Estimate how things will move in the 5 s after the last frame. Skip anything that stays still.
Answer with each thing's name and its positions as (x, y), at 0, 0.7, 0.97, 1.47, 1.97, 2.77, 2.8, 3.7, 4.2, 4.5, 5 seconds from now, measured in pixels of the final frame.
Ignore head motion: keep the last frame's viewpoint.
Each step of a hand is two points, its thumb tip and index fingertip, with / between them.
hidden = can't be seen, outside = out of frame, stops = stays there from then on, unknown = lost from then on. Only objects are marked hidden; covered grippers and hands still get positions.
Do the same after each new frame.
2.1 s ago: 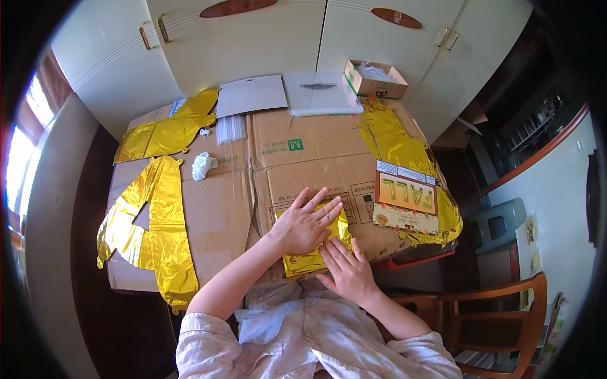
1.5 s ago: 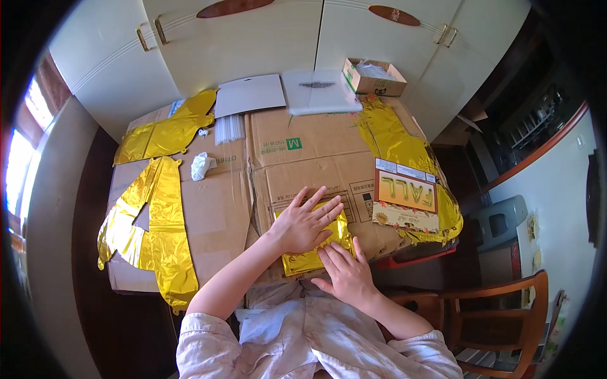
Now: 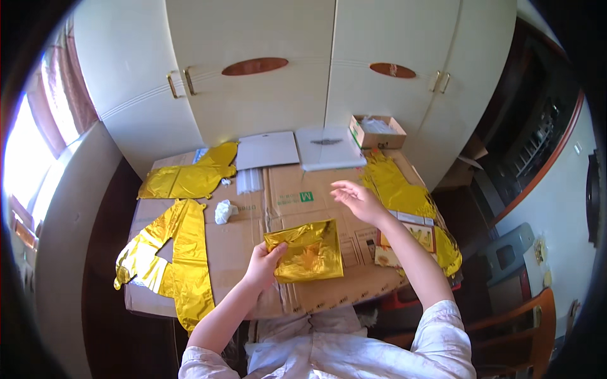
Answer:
folded gold foil balloon: (305, 252) (287, 242) (285, 239) (268, 247) (258, 259) (299, 282) (300, 283) (310, 304) (310, 307) (306, 308) (279, 305)
FALL printed backing card: (406, 242) (406, 242) (403, 239) (381, 265) (356, 233) (310, 275) (309, 276) (311, 301) (313, 304) (311, 303) (282, 300)
left hand: (282, 245)/(287, 243) (263, 237)/(271, 236) (260, 235)/(268, 234) (238, 249)/(249, 243) (228, 271)/(240, 257) (266, 301)/(275, 290) (265, 303)/(275, 293) (263, 296)/(279, 288) (283, 307)/(288, 301) (286, 315)/(293, 309) (262, 318)/(263, 307)
right hand: (334, 199)/(331, 187) (328, 185)/(330, 165) (385, 251)/(385, 217) (384, 293)/(380, 282) (389, 242)/(391, 237) (340, 283)/(338, 273) (340, 283)/(337, 273) (342, 295)/(334, 280) (334, 297)/(339, 271) (329, 298)/(336, 266) (332, 175)/(330, 163)

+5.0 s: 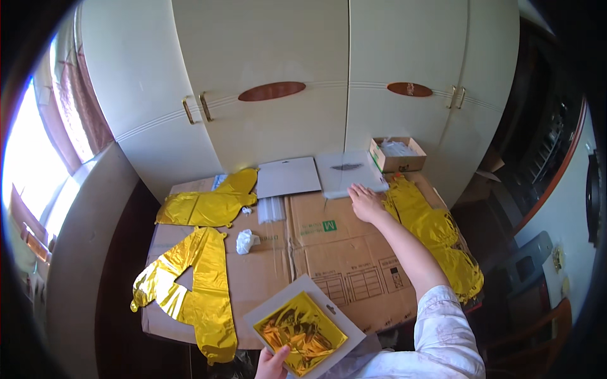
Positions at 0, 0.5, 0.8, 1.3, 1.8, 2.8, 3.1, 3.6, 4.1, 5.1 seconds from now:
folded gold foil balloon: (301, 334) (305, 337) (306, 339) (301, 340) (284, 333) (301, 333) (307, 337) (308, 335) (309, 334) (316, 323)
FALL printed backing card: (304, 330) (309, 333) (309, 335) (304, 336) (286, 328) (304, 329) (309, 333) (309, 332) (311, 330) (317, 320)
clear plastic bag with warning text: (351, 174) (348, 175) (348, 174) (351, 190) (359, 265) (346, 278) (345, 281) (327, 299) (314, 322) (317, 319)
left hand: (283, 347)/(284, 335) (287, 351)/(290, 342) (288, 355)/(290, 345) (284, 356)/(285, 344) (278, 350)/(276, 341) (296, 349)/(296, 342) (300, 351)/(304, 346) (304, 349)/(305, 342) (303, 351)/(306, 346) (313, 352)/(317, 354)
right hand: (353, 200)/(350, 188) (355, 196)/(355, 198) (355, 191)/(355, 194) (347, 214)/(349, 213) (344, 288)/(344, 274) (334, 294)/(336, 292) (329, 298)/(333, 297) (324, 322)/(325, 322) (308, 350)/(311, 349) (317, 350)/(314, 345)

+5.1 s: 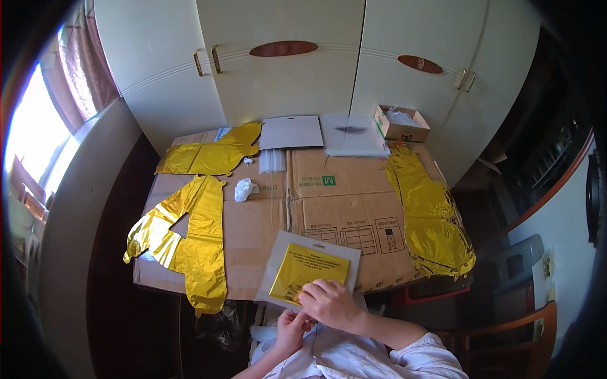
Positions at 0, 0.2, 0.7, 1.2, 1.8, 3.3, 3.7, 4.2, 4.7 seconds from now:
folded gold foil balloon: (309, 278) (311, 273) (313, 271) (314, 266) (316, 264) (320, 263) (320, 262) (325, 274) (325, 274)
FALL printed backing card: (310, 274) (312, 269) (314, 267) (314, 262) (316, 260) (320, 259) (320, 258) (323, 269) (325, 270)
clear plastic bag with warning text: (310, 272) (312, 268) (314, 267) (314, 262) (314, 260) (319, 259) (318, 258) (322, 269) (324, 271)
left hand: (303, 310)/(306, 311) (299, 305)/(306, 311) (300, 306)/(307, 311) (301, 303)/(308, 309) (291, 309)/(292, 303) (292, 289)/(298, 280) (303, 299)/(305, 285) (300, 306)/(306, 297) (298, 302)/(303, 295)
right hand: (307, 305)/(305, 299) (307, 311)/(297, 295) (303, 307)/(293, 293) (311, 298)/(306, 283) (321, 297)/(318, 287) (339, 297)/(336, 288) (339, 300)/(335, 288) (349, 307)/(348, 300) (350, 307)/(345, 299)

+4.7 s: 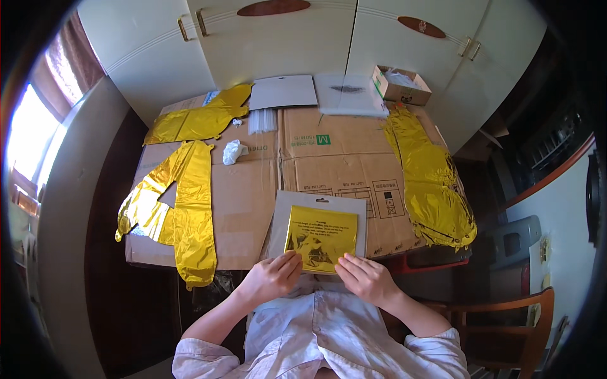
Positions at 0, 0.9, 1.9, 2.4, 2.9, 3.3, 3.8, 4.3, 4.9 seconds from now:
folded gold foil balloon: (321, 240) (323, 226) (321, 199) (323, 199) (322, 201) (320, 206) (330, 225) (325, 223) (338, 220)
FALL printed backing card: (320, 235) (322, 223) (320, 200) (322, 199) (321, 199) (319, 204) (328, 220) (325, 219) (338, 215)
clear plastic bag with warning text: (319, 236) (322, 224) (319, 200) (322, 199) (321, 199) (319, 204) (328, 220) (325, 219) (337, 215)
left hand: (292, 270)/(297, 263) (288, 245)/(286, 232) (240, 132)/(240, 130) (304, 232)/(302, 233) (332, 264)/(318, 227) (337, 271)/(319, 240) (297, 255)/(301, 239) (322, 229)/(322, 201) (287, 166)/(285, 163)
right hand: (347, 276)/(342, 267) (339, 254)/(333, 246) (342, 217)/(338, 210) (339, 215)/(336, 208) (335, 223)/(334, 216) (330, 234)/(331, 230) (329, 261)/(333, 251) (324, 229)/(333, 202) (333, 231)/(348, 200)

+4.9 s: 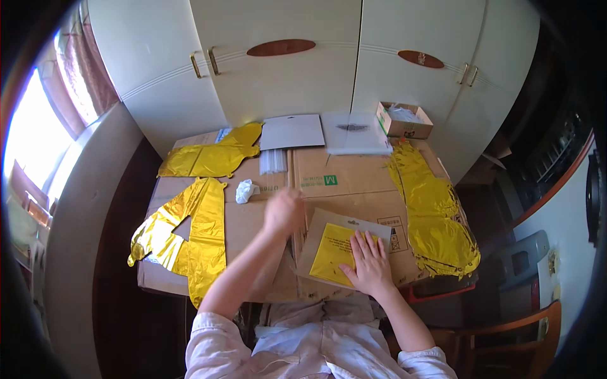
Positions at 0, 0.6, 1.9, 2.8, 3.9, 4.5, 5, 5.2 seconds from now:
translucent plastic straw: hidden hidden (302, 282) (313, 261) (320, 260) (318, 262) (319, 267) (317, 272)
left hand: (297, 205)/(296, 201) (262, 171)/(255, 167) (296, 303)/(296, 297) (307, 283)/(308, 276) (291, 293)/(305, 271) (302, 296)/(312, 278) (312, 301)/(318, 286) (308, 305)/(315, 291)

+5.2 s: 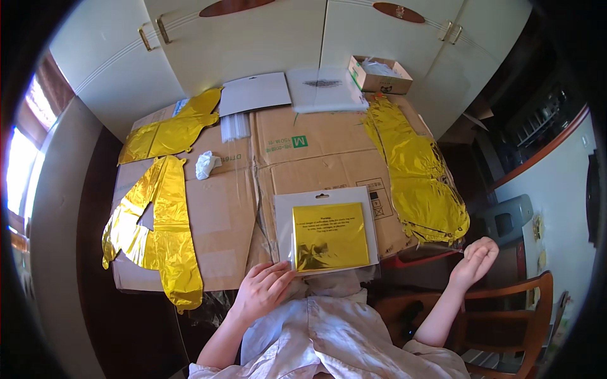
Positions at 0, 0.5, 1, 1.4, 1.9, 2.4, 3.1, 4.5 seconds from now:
folded gold foil balloon: (330, 237) (328, 237) (327, 235) (326, 234) (327, 235) (327, 235) (326, 232) (328, 256)
FALL printed backing card: (326, 232) (325, 233) (324, 231) (324, 230) (324, 230) (323, 230) (322, 227) (329, 251)
clear plastic bag with warning text: (326, 232) (325, 233) (324, 231) (324, 230) (324, 230) (323, 230) (322, 227) (329, 251)
left hand: (287, 286)/(292, 271) (287, 281)/(286, 275) (286, 276)/(284, 275) (285, 271)/(283, 272) (284, 267)/(280, 274) (277, 268)/(275, 260) (308, 284)/(297, 257) (291, 243)/(284, 241)
right hand: (484, 245)/(481, 246) (367, 272)/(372, 261) (364, 262)/(373, 259) (364, 259)/(371, 260) (366, 254)/(373, 261) (367, 257)/(369, 246) (371, 263)/(373, 244) (359, 277)/(357, 282)

